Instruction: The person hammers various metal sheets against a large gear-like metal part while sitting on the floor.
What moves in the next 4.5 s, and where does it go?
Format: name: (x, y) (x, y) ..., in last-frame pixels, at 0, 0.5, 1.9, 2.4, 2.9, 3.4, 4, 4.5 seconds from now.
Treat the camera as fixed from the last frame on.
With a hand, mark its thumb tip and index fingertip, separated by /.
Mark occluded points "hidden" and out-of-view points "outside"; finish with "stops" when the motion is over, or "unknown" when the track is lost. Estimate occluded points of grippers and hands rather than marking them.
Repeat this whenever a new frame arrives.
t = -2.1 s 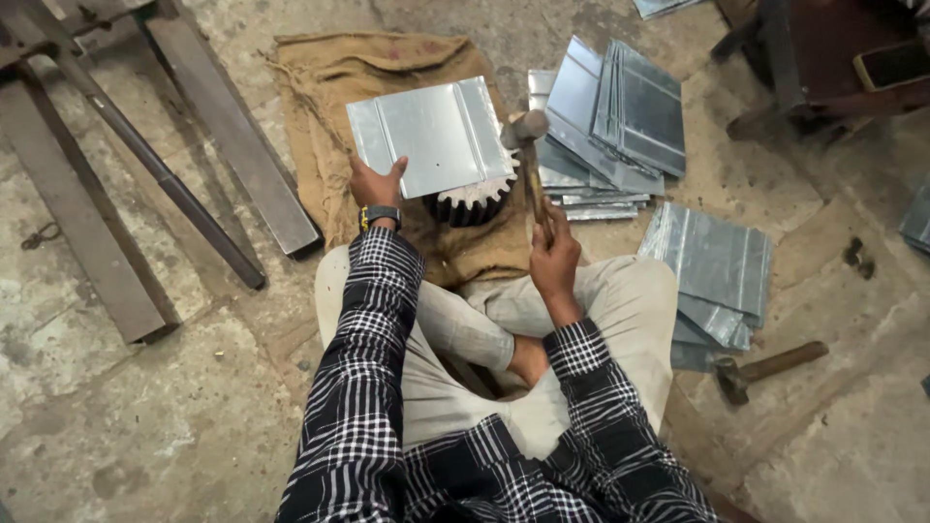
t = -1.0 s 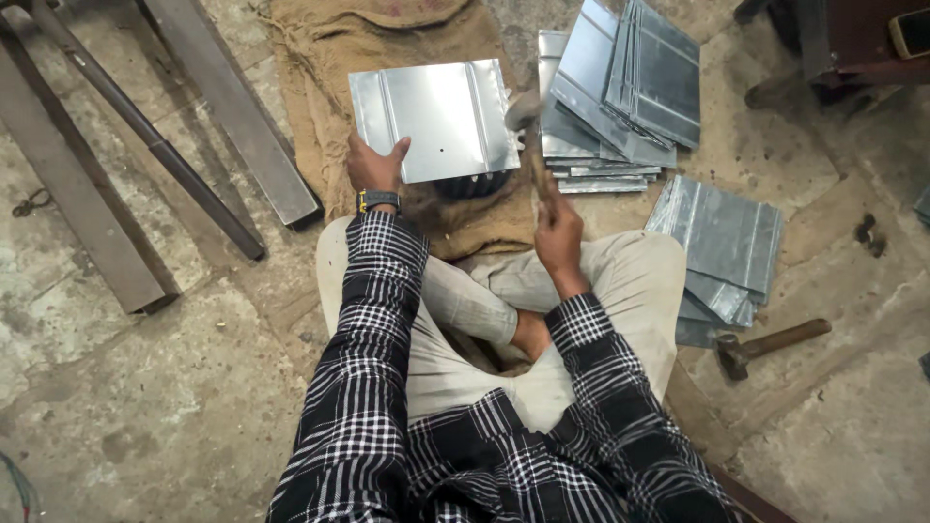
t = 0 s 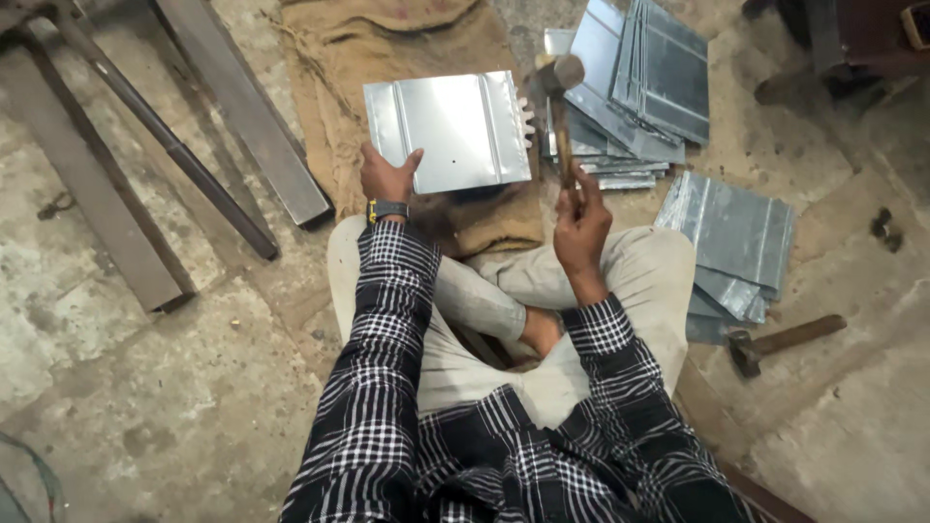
ribbed metal sheet with a small hole: (448, 132) (444, 132) (449, 133) (450, 137) (448, 145) (450, 146) (450, 153) (451, 154)
left hand: (422, 150)/(372, 144) (420, 150)/(367, 144) (420, 151)/(375, 145) (422, 155)/(377, 149) (420, 163)/(372, 157) (422, 165)/(373, 161) (421, 175)/(374, 170) (421, 174)/(374, 166)

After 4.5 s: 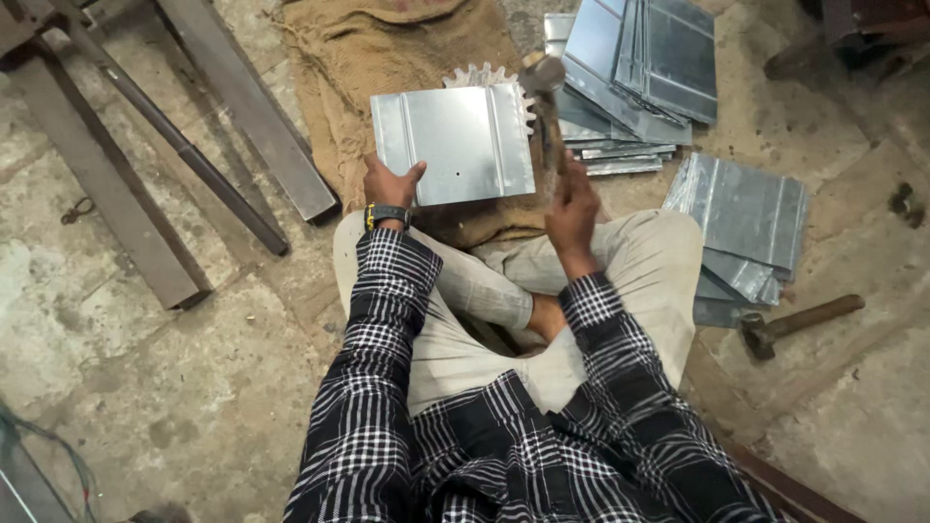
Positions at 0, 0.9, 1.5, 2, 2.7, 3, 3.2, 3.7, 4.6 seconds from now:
ribbed metal sheet with a small hole: (453, 144) (455, 152) (457, 165) (455, 162) (452, 160) (451, 157) (450, 157) (447, 150) (445, 126)
wooden-handled hammer with a round face: (551, 123) (566, 110) (568, 89) (562, 93) (545, 124) (574, 97) (544, 144) stops
left hand: (424, 165)/(377, 159) (426, 173)/(379, 166) (429, 184)/(381, 176) (425, 180)/(382, 175) (423, 178)/(379, 173) (419, 174)/(379, 172) (417, 174)/(376, 171) (418, 168)/(376, 170) (420, 143)/(376, 148)
right hand: (563, 177)/(568, 150) (572, 171)/(578, 148) (565, 167)/(578, 145) (562, 163)/(572, 139) (564, 164)/(569, 142) (572, 168)/(579, 147) (562, 179)/(565, 157) (559, 185)/(562, 164) (557, 194)/(558, 179)

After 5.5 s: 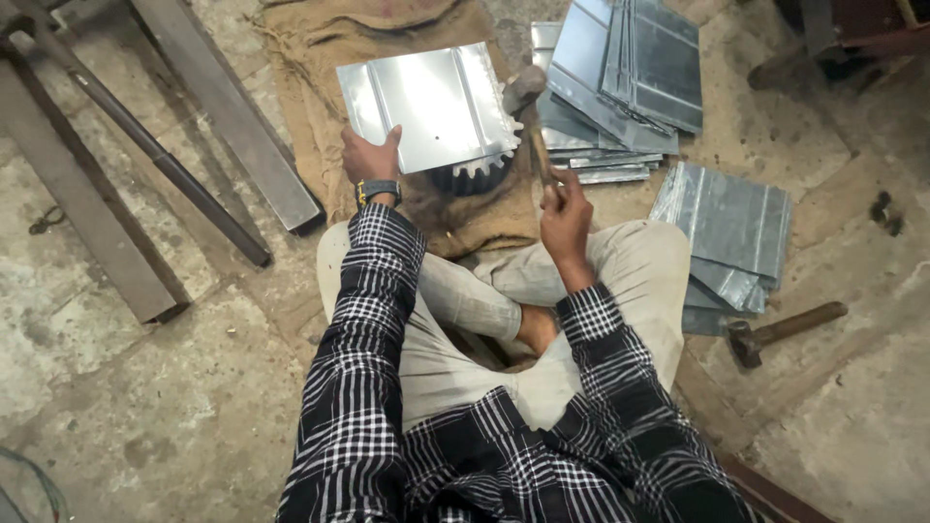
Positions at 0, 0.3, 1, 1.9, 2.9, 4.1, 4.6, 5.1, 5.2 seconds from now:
ribbed metal sheet with a small hole: (426, 109) (421, 108) (420, 103) (461, 180) (476, 181) stops
wooden-handled hammer with a round face: (536, 132) (532, 144) (536, 148) (527, 165) (796, 126) (532, 133) (805, 94) (567, 100) (637, 91)
left hand: (402, 125)/(350, 127) (400, 124)/(352, 130) (393, 118)/(340, 121) (455, 195)/(405, 194) (451, 185)/(403, 181) stops
right hand: (547, 191)/(549, 174) (550, 192)/(550, 175) (550, 198)/(552, 181) (527, 197)/(534, 177) (751, 164)/(723, 134) (550, 155)/(555, 174) (715, 136)/(681, 101) (575, 151)/(568, 176) (603, 146)/(601, 156)

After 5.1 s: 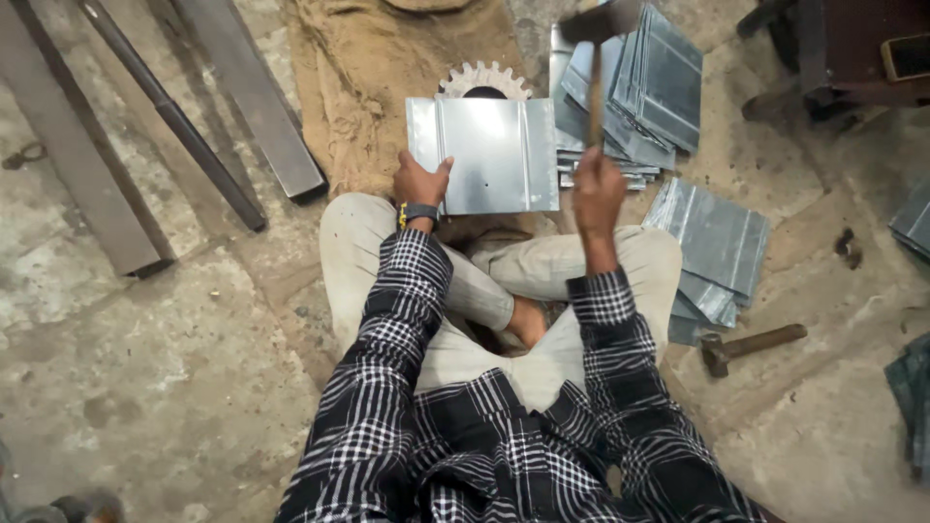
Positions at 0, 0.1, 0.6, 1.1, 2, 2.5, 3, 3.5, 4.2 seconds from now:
ribbed metal sheet with a small hole: (481, 155) (481, 154) (476, 157) (478, 152) (478, 142) (480, 140) (479, 139) (477, 138) (474, 129)
wooden-handled hammer with a round face: (596, 80) (679, 71) (540, 144) (830, 97) (776, 114) (776, 96) (549, 132) (826, 202) (853, 137)
left hand: (454, 154)/(410, 152) (454, 156)/(410, 155) (455, 157)/(411, 157) (449, 150)/(409, 150) (449, 142)/(408, 143) (450, 140)/(406, 133) (450, 138)/(409, 138) (446, 141)/(404, 141) (443, 133)/(403, 134)
right hand: (598, 134)/(584, 162) (636, 126)/(629, 138) (569, 155)/(566, 166) (780, 135)/(758, 84) (688, 122)/(659, 103) (741, 136)/(698, 114) (562, 152)/(558, 172) (719, 213)/(699, 153) (759, 168)/(739, 120)

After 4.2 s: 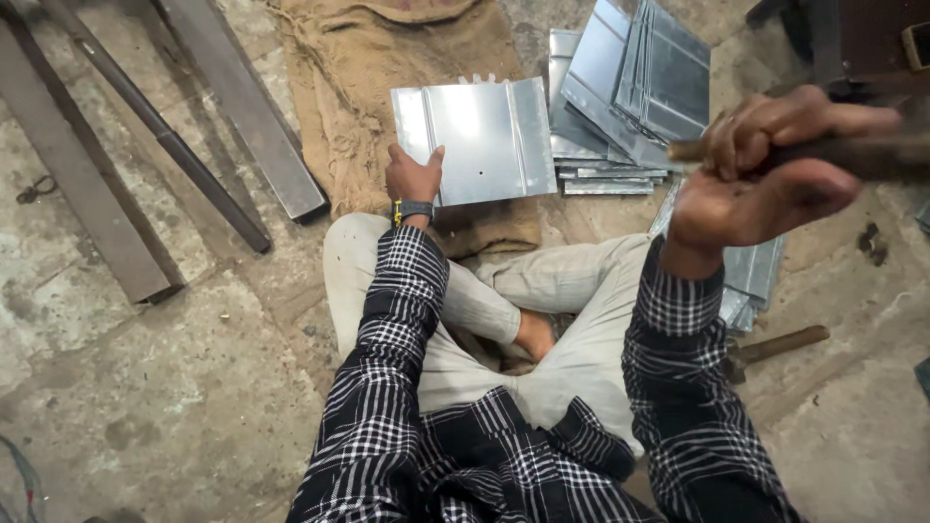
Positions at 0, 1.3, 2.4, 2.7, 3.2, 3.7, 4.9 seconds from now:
ribbed metal sheet with a small hole: (474, 141) (478, 124) (471, 109) (474, 110) (469, 102) (466, 98) (461, 82)
wooden-handled hammer with a round face: (869, 154) (650, 82) (799, 156) (557, 123) (746, 141) (773, 82) (568, 119)
left hand: (443, 148)/(402, 151) (446, 127)/(403, 132) (441, 112)/(399, 120) (442, 111)/(397, 114) (437, 105)/(393, 110) (434, 98)/(389, 102) (432, 82)/(387, 87)
right hand: (770, 187)/(746, 137) (630, 153)/(610, 176) (675, 168)/(665, 140) (573, 166)/(575, 180) (638, 167)/(637, 137) (706, 130)/(681, 127) (577, 158)/(571, 181)

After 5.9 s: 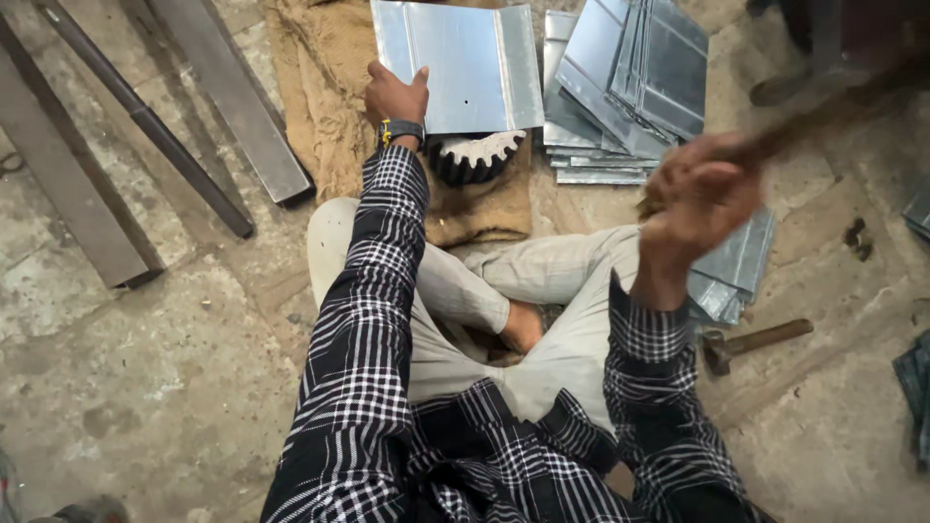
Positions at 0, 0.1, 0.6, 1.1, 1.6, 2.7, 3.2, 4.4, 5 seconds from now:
ribbed metal sheet with a small hole: (458, 68) (456, 66) (459, 61) (455, 58) (456, 62) (464, 86) (467, 87) (465, 99) (469, 108)
wooden-handled hammer with a round face: (814, 123) (844, 164) (636, 77) (554, 134) (554, 124) (540, 125) (561, 123) (598, 101) (583, 111)
left hand: (427, 63)/(380, 68) (426, 64)/(379, 69) (429, 60)/(382, 66) (427, 56)/(379, 60) (425, 57)/(377, 65) (436, 85)/(386, 83) (435, 85)/(388, 87) (434, 96)/(384, 95) (436, 109)/(388, 108)
right hand: (691, 166)/(669, 161) (704, 182)/(685, 162) (601, 162)/(588, 182) (562, 184)/(564, 198) (563, 175)/(565, 187) (557, 166)/(560, 180) (558, 171)/(559, 182) (563, 175)/(558, 187) (563, 178)/(560, 184)

